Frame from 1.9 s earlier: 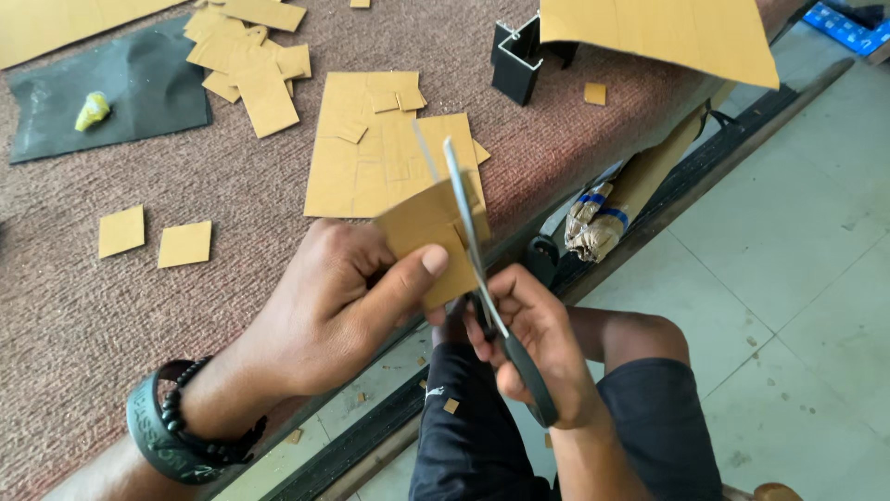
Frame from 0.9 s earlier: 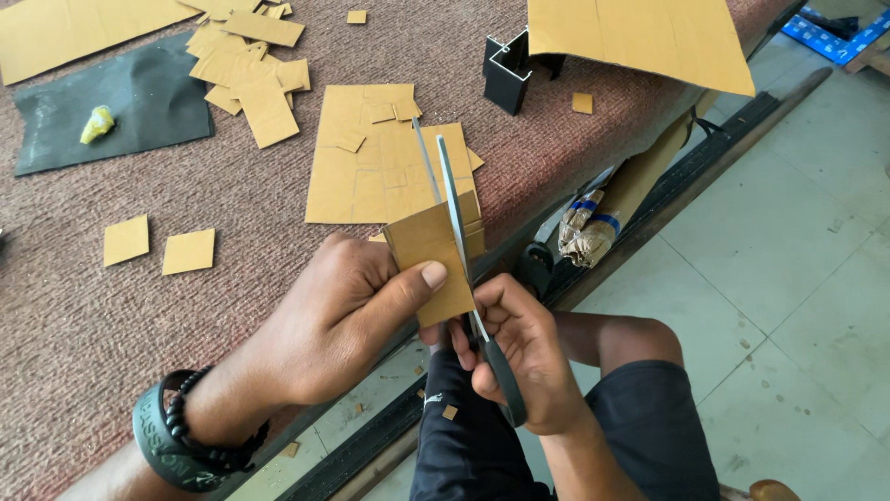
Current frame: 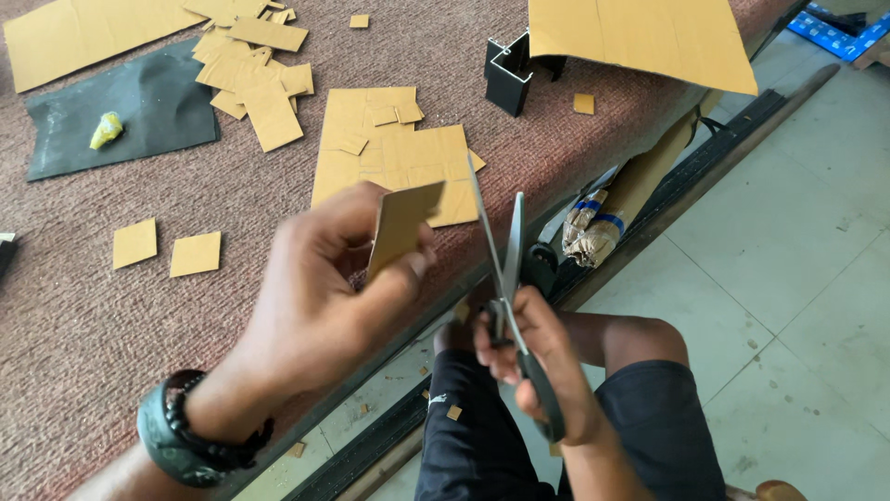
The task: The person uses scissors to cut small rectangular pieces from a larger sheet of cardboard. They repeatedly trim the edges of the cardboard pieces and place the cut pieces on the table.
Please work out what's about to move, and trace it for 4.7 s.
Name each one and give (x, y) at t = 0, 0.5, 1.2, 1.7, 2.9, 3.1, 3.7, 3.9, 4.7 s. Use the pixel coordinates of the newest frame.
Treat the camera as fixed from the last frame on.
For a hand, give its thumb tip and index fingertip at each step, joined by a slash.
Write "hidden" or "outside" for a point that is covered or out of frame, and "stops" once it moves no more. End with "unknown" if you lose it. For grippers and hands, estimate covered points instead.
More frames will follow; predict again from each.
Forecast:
black-handled scissors: (506, 306) (528, 315) (475, 316) (456, 292) (454, 292) (453, 290) (449, 297) stops
small rectangular cardboard piece: (403, 225) (419, 234) (444, 192) (442, 194) (441, 197) (443, 197) (445, 211) (444, 211) (450, 222)
left hand: (418, 253)/(425, 261) (424, 250)/(430, 249) (407, 255)/(405, 272) (401, 255)/(401, 272) (413, 236)/(396, 269) (413, 239)/(397, 268) (410, 248)/(403, 274) (409, 247)/(401, 276) (411, 259)/(407, 285)
right hand: (522, 395)/(489, 332) (547, 397)/(542, 343) (495, 391)/(465, 337) (480, 359)/(447, 312) (470, 357)/(448, 321) (470, 357)/(453, 324) (454, 356)/(446, 326) (459, 364)/(442, 327) (454, 359)/(438, 323)

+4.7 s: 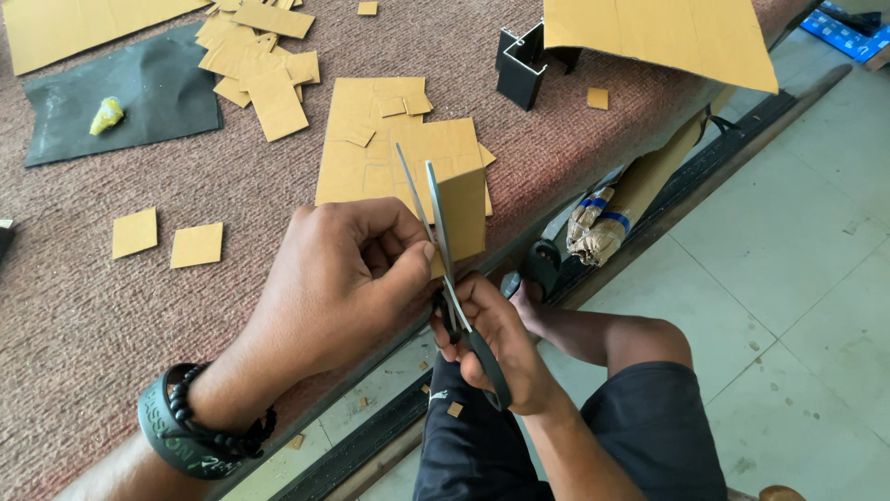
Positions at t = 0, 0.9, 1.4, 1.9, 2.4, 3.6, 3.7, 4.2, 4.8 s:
black-handled scissors: (453, 295) (496, 299) (489, 299) (493, 299) (505, 290) (637, 343) (640, 345) (620, 339) (549, 308)
small rectangular cardboard piece: (459, 217) (422, 160) (440, 202) (421, 181) (393, 169) (346, 88) stops
wide pencil-marked cardboard piece: (434, 150) (434, 150) (434, 150) (434, 150) (434, 150) (457, 162) (462, 155) (410, 108) (478, 169)
left hand: (417, 255)/(412, 281) (403, 211)/(392, 215) (412, 210)/(401, 211) (405, 211)/(392, 212) (383, 204)/(355, 194) (457, 242)/(488, 67) (451, 219)/(487, 39) (392, 116)/(371, 103) (425, 223)/(493, 94)
right hand: (459, 358)/(442, 320) (493, 357)/(489, 339) (489, 359)/(490, 347) (490, 354)/(488, 334) (492, 364)/(497, 328) (623, 356)/(620, 366) (628, 357)/(626, 365) (608, 372)/(610, 354) (578, 395)/(538, 333)

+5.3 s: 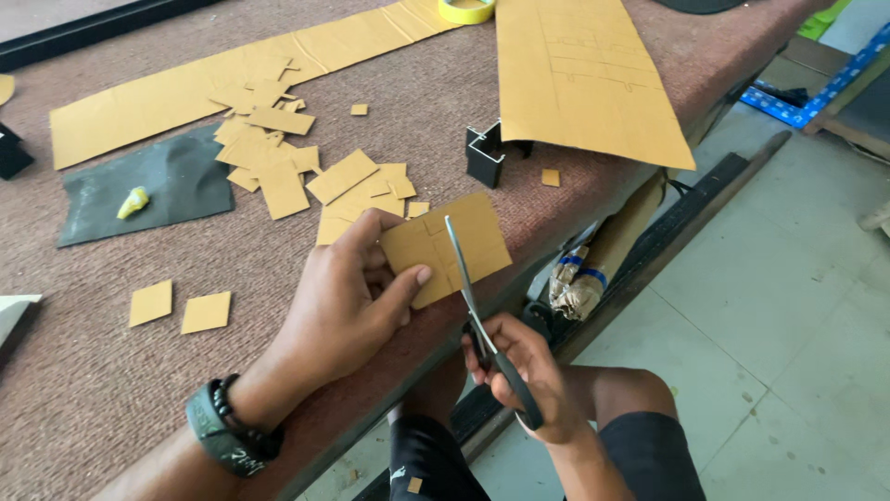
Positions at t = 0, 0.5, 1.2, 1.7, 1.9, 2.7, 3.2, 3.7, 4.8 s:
black-handled scissors: (480, 327) (464, 314) (465, 315) (464, 315) (460, 318) (455, 319) (463, 357) (491, 367) (489, 351)
wide pencil-marked cardboard piece: (446, 249) (430, 235) (431, 236) (431, 239) (435, 248) (431, 253) (421, 220) (404, 244) (428, 283)
left hand: (424, 271)/(412, 242) (412, 261)/(400, 239) (412, 262)/(400, 233) (415, 265)/(401, 234) (418, 272)/(410, 239) (404, 251)/(405, 255) (389, 232)/(386, 240) (401, 239)/(401, 245) (435, 281)/(433, 287)
right hand: (495, 372)/(464, 348) (478, 363)/(456, 335) (476, 363)/(457, 341) (468, 366)/(463, 350) (469, 366)/(455, 340) (459, 371)/(455, 356) (476, 402)/(450, 373) (495, 418)/(485, 389) (509, 401)/(481, 377)

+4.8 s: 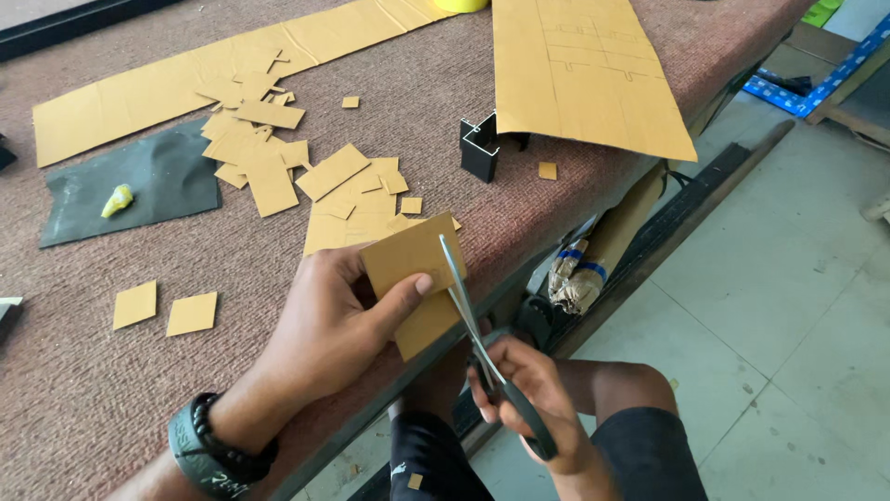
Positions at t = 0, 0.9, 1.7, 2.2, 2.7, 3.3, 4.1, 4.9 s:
black-handled scissors: (483, 351) (459, 322) (459, 326) (452, 322) (451, 318) (495, 382) (456, 357) (450, 349)
wide pencil-marked cardboard piece: (417, 283) (407, 278) (406, 278) (404, 275) (405, 274) (360, 240) (403, 292) (401, 290)
left hand: (425, 280)/(424, 287) (412, 273)/(417, 277) (415, 270)/(410, 285) (416, 269)/(394, 294) (417, 268)/(388, 298) (333, 218)/(327, 150) (400, 261)/(414, 229) (389, 261)/(415, 229)
right hand: (502, 404)/(476, 378) (477, 378)/(448, 356) (477, 389)/(450, 355) (469, 380)/(442, 351) (460, 380)/(450, 360) (540, 435)/(494, 397) (486, 408)/(455, 378) (479, 399)/(447, 379)

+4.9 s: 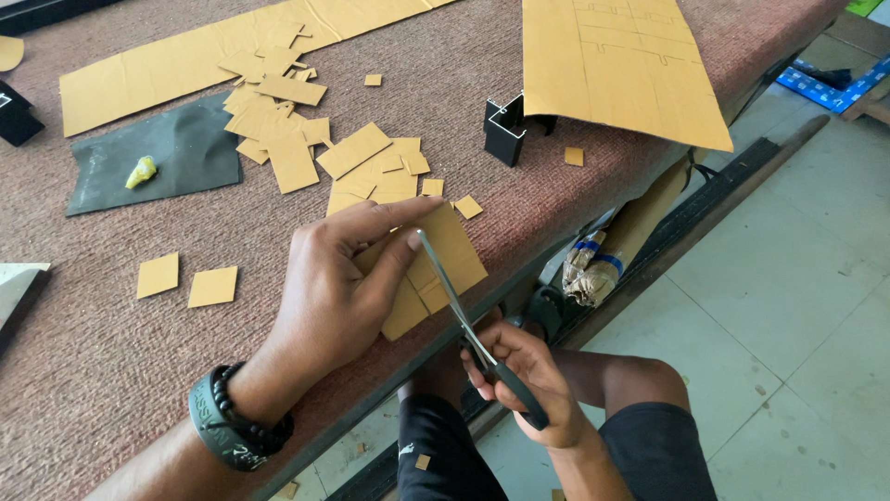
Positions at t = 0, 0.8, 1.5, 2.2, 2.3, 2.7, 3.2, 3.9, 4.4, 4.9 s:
black-handled scissors: (469, 331) (463, 327) (462, 329) (479, 346) (491, 342) (507, 322) (492, 350) (465, 292) stops
wide pencil-marked cardboard piece: (424, 269) (425, 272) (426, 276) (390, 215) (372, 192) (369, 195) (429, 183) (438, 205) (442, 208) (444, 211)
left hand: (413, 239)/(440, 207) (417, 240)/(444, 211) (421, 244)/(442, 224) (355, 187)/(349, 187) (337, 177)/(322, 176) (328, 179)/(318, 152) (421, 223)/(410, 180) (430, 240)/(429, 214) (430, 243)/(435, 213) (435, 246)/(436, 230)
right hand: (498, 382)/(463, 362) (484, 381)/(465, 360) (482, 385)/(459, 353) (489, 390)/(483, 376) (496, 387)/(493, 379) (526, 386)/(501, 360) (511, 403)/(487, 377) (479, 349)/(459, 329) (483, 344)/(460, 329) (475, 351)/(465, 335)

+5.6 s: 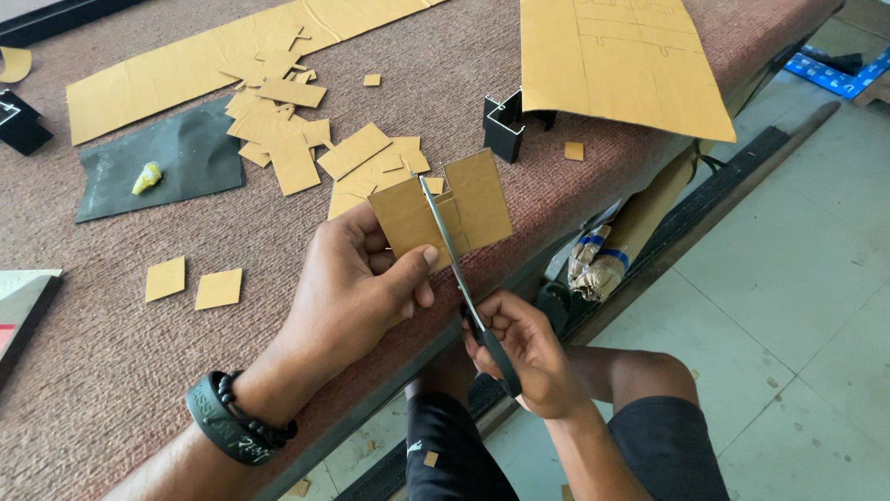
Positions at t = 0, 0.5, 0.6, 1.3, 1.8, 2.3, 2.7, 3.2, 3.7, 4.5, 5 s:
black-handled scissors: (466, 295) (468, 296) (465, 296) (469, 296) (466, 290) (467, 288) (464, 282) (512, 316) (604, 303) (500, 321) (496, 302)
wide pencil-marked cardboard piece: (441, 216) (452, 236) (447, 233) (455, 244) (452, 242) (449, 236) (433, 219) (353, 195) (365, 171) stops
left hand: (434, 249)/(431, 237) (429, 233)/(422, 267) (425, 230)/(413, 270) (434, 238)/(428, 277) (431, 237)/(419, 278) (428, 232)/(419, 265) (410, 214)/(416, 240) (334, 172)/(312, 131) (464, 261)/(449, 166) (417, 222)/(391, 207) (437, 242)/(438, 214)
right hand: (478, 346)/(469, 337) (483, 359)/(468, 331) (479, 357)/(464, 330) (482, 351)/(468, 325) (482, 343)/(467, 326) (477, 338)/(472, 328) (481, 336)/(470, 327) (533, 378)/(501, 360) (624, 366)/(580, 333) (519, 381)/(490, 347) (511, 357)/(483, 331)

